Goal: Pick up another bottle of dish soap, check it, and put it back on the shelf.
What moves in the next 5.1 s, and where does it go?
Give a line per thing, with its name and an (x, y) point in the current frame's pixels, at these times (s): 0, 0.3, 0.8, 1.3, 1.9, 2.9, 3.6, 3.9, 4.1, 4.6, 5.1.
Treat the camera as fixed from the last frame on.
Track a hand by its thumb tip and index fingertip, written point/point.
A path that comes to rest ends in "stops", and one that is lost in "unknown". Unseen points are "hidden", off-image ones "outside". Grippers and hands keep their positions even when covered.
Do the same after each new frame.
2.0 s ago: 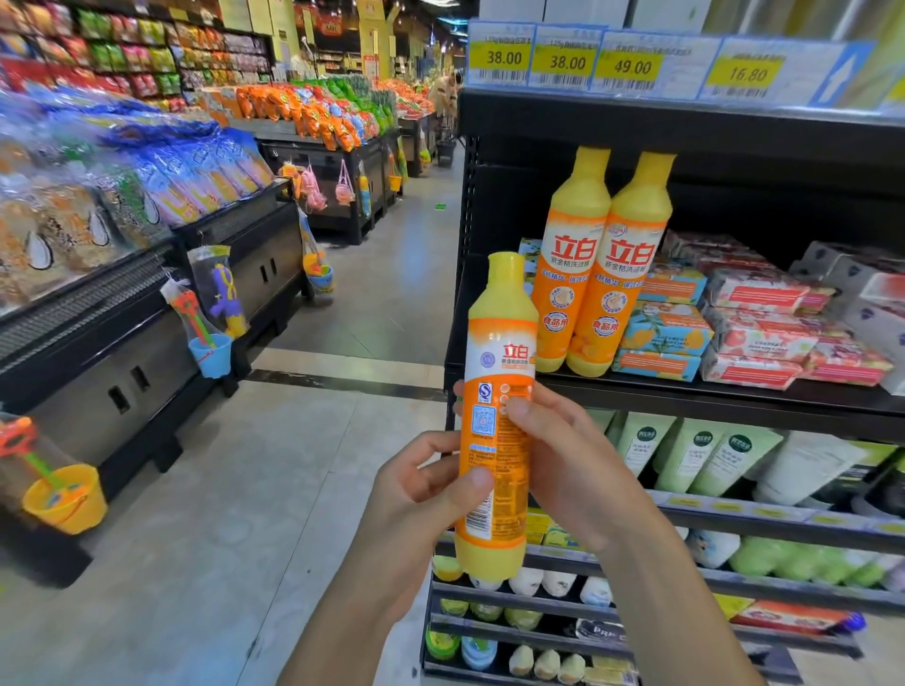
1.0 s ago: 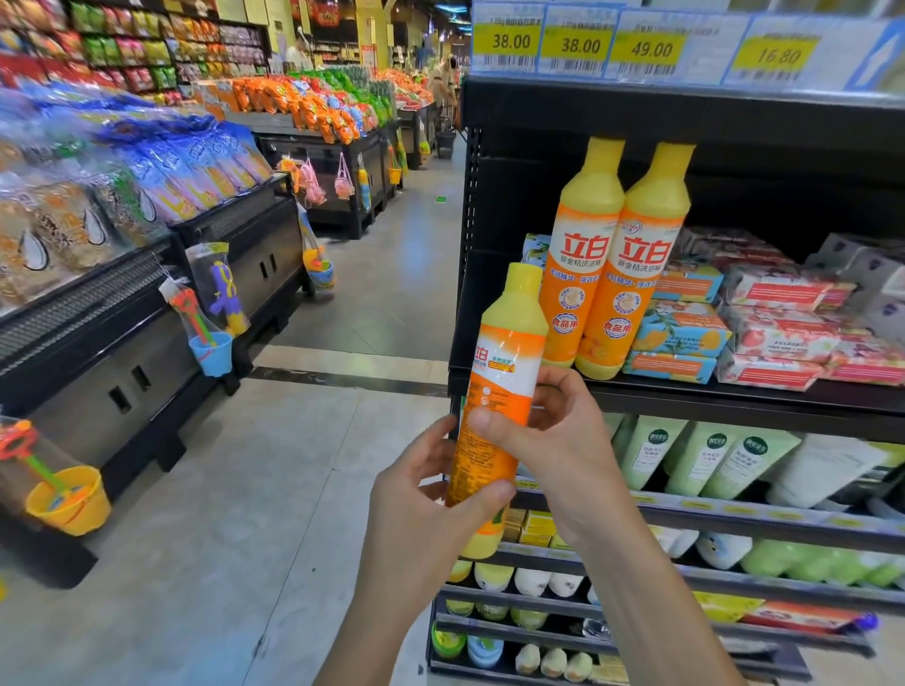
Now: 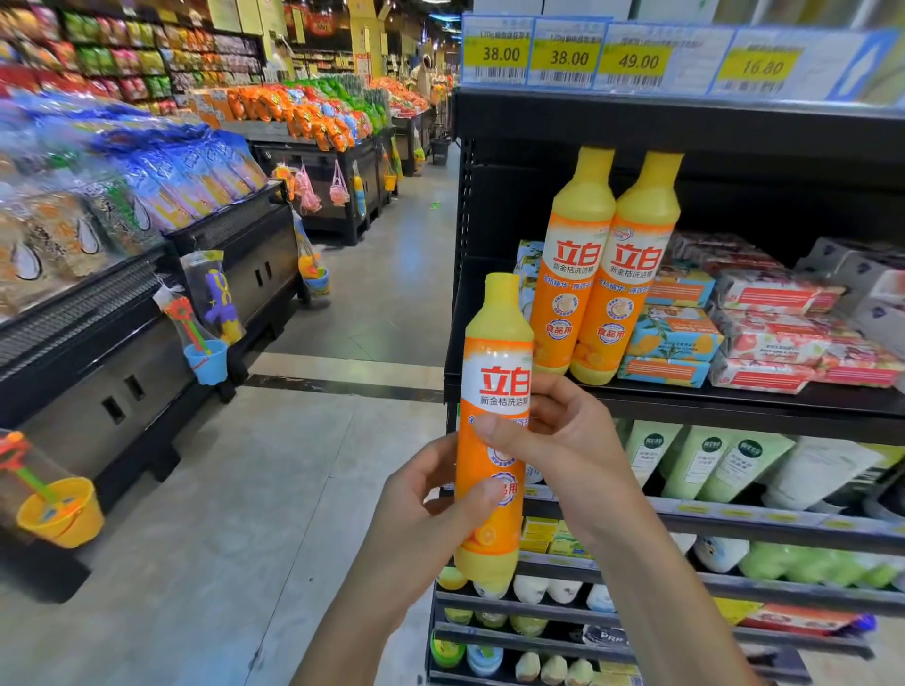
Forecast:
yellow dish soap bottle with orange label: (493, 431) (499, 438) (522, 419) (582, 262) (536, 212) (556, 233) (530, 212) (565, 203) stops
yellow dish soap bottle with orange label: (571, 265) (571, 265) (571, 265) (571, 265) (571, 265) (571, 265) (571, 265) (571, 265) (571, 265) (579, 264) (554, 277)
left hand: (507, 482)/(486, 435) (514, 490)/(481, 439) (509, 459)/(486, 413) (495, 359)/(472, 343) (495, 287)/(467, 266) (497, 322)/(467, 286) (499, 278)/(473, 256) (497, 279)/(480, 260) (529, 298)/(523, 276) (583, 306)/(565, 267) (546, 313)/(535, 289)
right hand: (482, 429)/(500, 382) (482, 422)/(503, 378) (499, 410)/(501, 380) (584, 399)/(593, 376) (588, 414)/(618, 391) (593, 410)/(620, 388) (590, 410)/(617, 385) (595, 405)/(618, 383) (605, 393)/(618, 374) (631, 315)/(668, 285) (600, 291)/(636, 253)

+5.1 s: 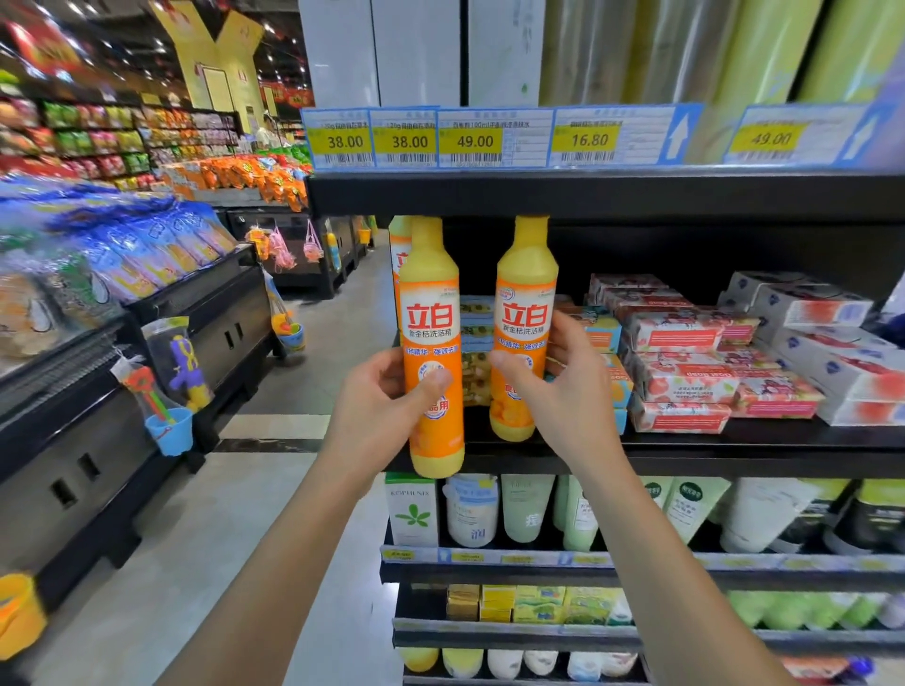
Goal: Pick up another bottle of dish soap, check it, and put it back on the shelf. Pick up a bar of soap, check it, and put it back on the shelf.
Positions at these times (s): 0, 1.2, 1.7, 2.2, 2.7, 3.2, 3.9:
yellow dish soap bottle with orange label: (431, 344) (403, 296) (435, 304) stops
yellow dish soap bottle with orange label: (522, 330) (481, 361) (458, 352) (407, 321) (401, 315) stops
left hand: (444, 375)/(430, 352) (416, 319)/(397, 293) (392, 403)/(365, 368) (385, 435)/(368, 407) stops
right hand: (493, 349)/(530, 307) (464, 359)/(486, 331) (440, 360)/(468, 328) (382, 342)/(423, 302) (387, 345)/(415, 302) (416, 352)/(442, 287) (468, 383)/(474, 332)

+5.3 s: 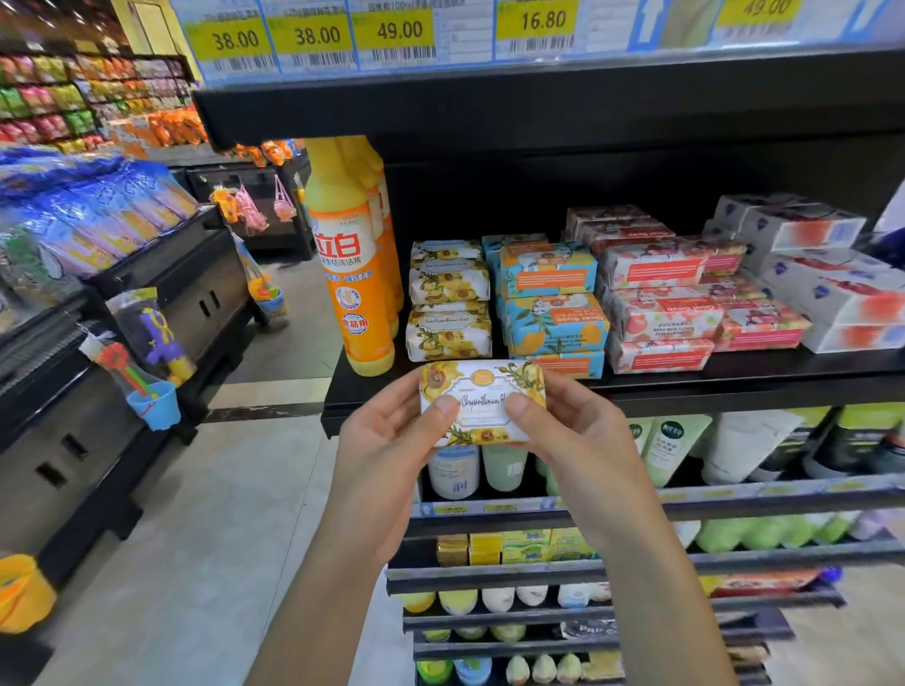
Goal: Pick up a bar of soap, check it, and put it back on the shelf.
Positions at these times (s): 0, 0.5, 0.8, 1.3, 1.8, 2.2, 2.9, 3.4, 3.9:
white soap bar with yellow flower wrapper: (482, 400) (488, 411) (485, 411) (489, 412) (488, 417) (484, 419) (486, 419) (486, 426) (486, 427)
left hand: (451, 410)/(443, 371) (446, 412)/(461, 394) (444, 410)/(460, 402) (457, 429)/(443, 385) (454, 417)/(457, 390) (460, 430)/(454, 392) (465, 432)/(456, 388) (460, 418)/(472, 410) (463, 436)/(449, 389)
right hand: (512, 405)/(511, 375) (514, 439)/(524, 383) (509, 443)/(519, 384) (503, 420)/(505, 396) (496, 463)/(516, 382) (502, 430)/(516, 369) (508, 432)/(514, 387) (495, 445)/(512, 383) (498, 426)/(497, 404)

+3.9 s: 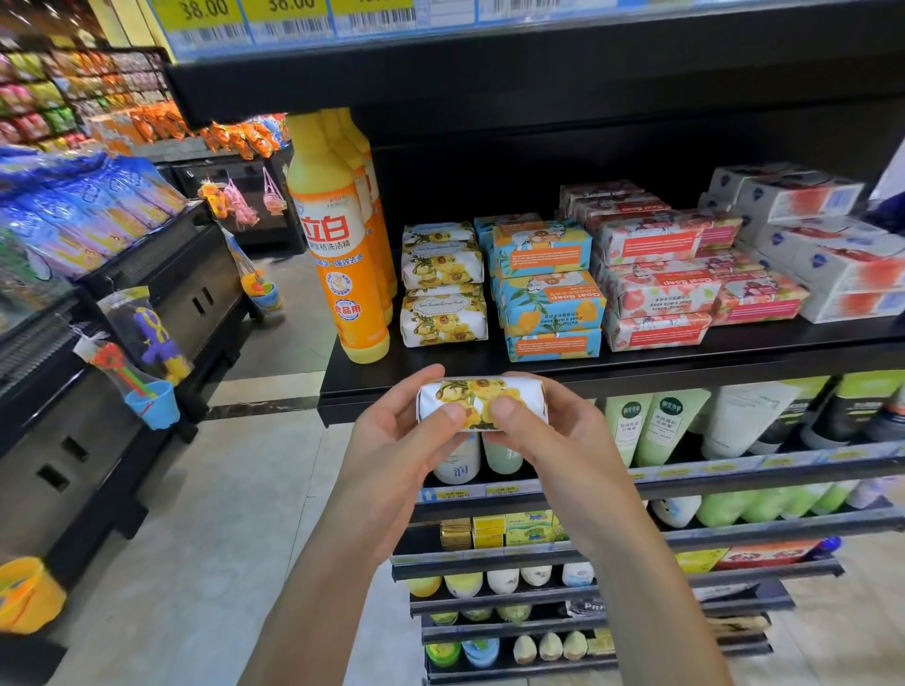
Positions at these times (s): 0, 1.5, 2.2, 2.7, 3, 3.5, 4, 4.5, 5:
white soap bar with yellow flower wrapper: (481, 403) (555, 276) stops
white soap bar with yellow flower wrapper: (444, 317) (444, 317) (444, 317) (438, 318) (438, 326) (427, 323) (435, 373) (448, 383) (469, 387)
left hand: (460, 416)/(445, 372) (428, 411)/(414, 359) (414, 408)/(395, 373) (412, 408)/(395, 372) (413, 406)/(397, 369) (415, 404)/(395, 366) (406, 391)/(411, 362) (415, 402)/(427, 378) (438, 399)/(441, 375)
right hand: (495, 406)/(494, 384) (539, 319)/(560, 238) (481, 295)/(481, 221) (443, 341)/(435, 285) (444, 346)/(446, 294) (456, 340)/(438, 288) (458, 408)/(436, 329) (459, 391)/(487, 336) (491, 406)/(504, 354)

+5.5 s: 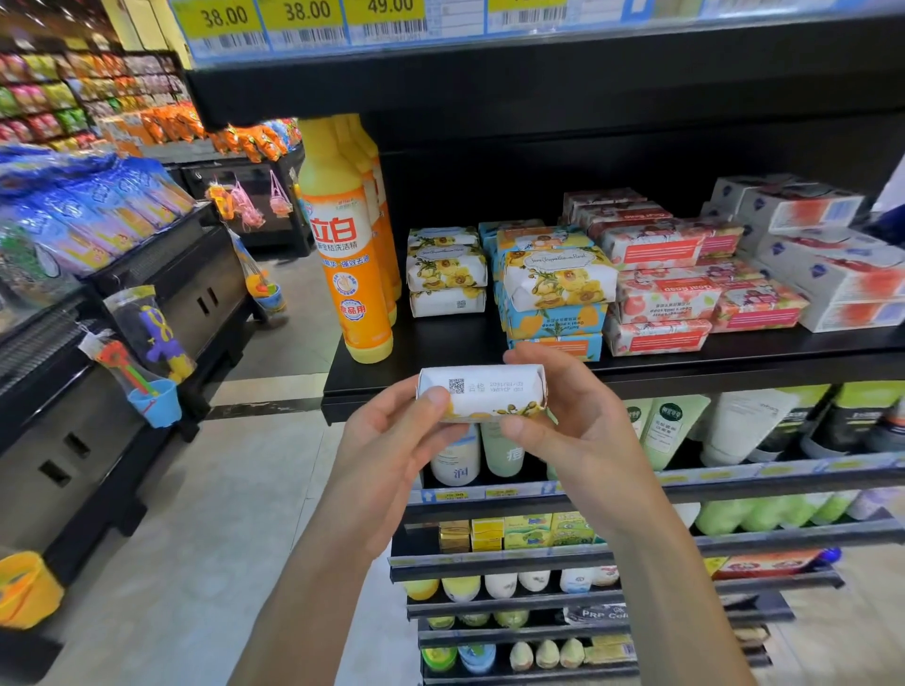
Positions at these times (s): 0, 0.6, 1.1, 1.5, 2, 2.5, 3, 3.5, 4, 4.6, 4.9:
white soap bar with yellow flower wrapper: (482, 393) (503, 399) (497, 406) (493, 410) (487, 405) (481, 405) (479, 402) (494, 400) (575, 366) (691, 259) (682, 261)
left hand: (445, 401)/(451, 379) (479, 421)/(454, 362) (467, 414)/(470, 388) (468, 424)/(454, 386) (447, 402)/(462, 394) (462, 414)/(447, 382) (464, 409)/(434, 366) (465, 408)/(465, 383) (532, 396)/(518, 344) (491, 410)/(475, 360) (491, 406)/(475, 357)
right hand: (500, 423)/(512, 360) (510, 416)/(525, 369) (506, 448)/(524, 364) (514, 410)/(508, 385) (506, 433)/(510, 379) (505, 410)/(506, 373) (497, 428)/(508, 372) (506, 447)/(523, 363) (550, 418)/(569, 332) (665, 298)/(679, 231) (668, 288)/(666, 231)

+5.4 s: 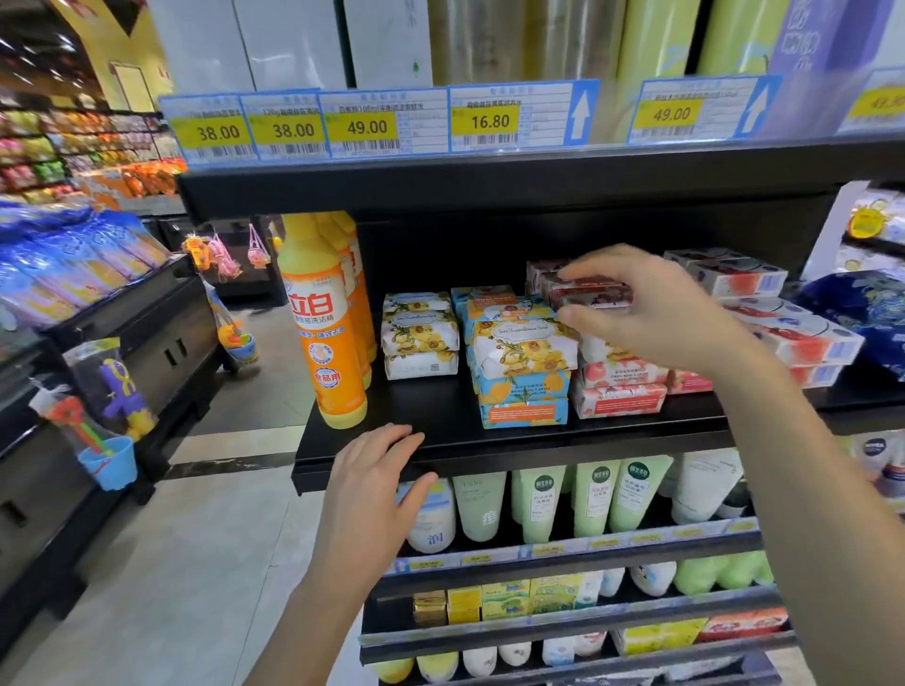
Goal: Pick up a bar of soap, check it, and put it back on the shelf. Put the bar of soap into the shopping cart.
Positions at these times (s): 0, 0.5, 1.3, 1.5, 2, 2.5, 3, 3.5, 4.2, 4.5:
white soap bar with yellow flower wrapper: (420, 334) (415, 333) (416, 295) (428, 342) (425, 453) (434, 476) (453, 498) (579, 639) outside outside
left hand: (430, 473)/(417, 430) (415, 476)/(399, 435) (416, 468)/(400, 424) (417, 461)/(392, 403) (401, 459)/(396, 434) (413, 489)/(404, 467) (426, 499)/(422, 479) (495, 576)/(514, 553) outside outside
right hand: (559, 311)/(556, 271) (433, 352)/(421, 303) (434, 323)/(419, 260) (448, 380)/(430, 299) (440, 497)/(443, 395) (445, 492)/(453, 452) (468, 493)/(476, 465) (593, 632)/(622, 614) outside unknown

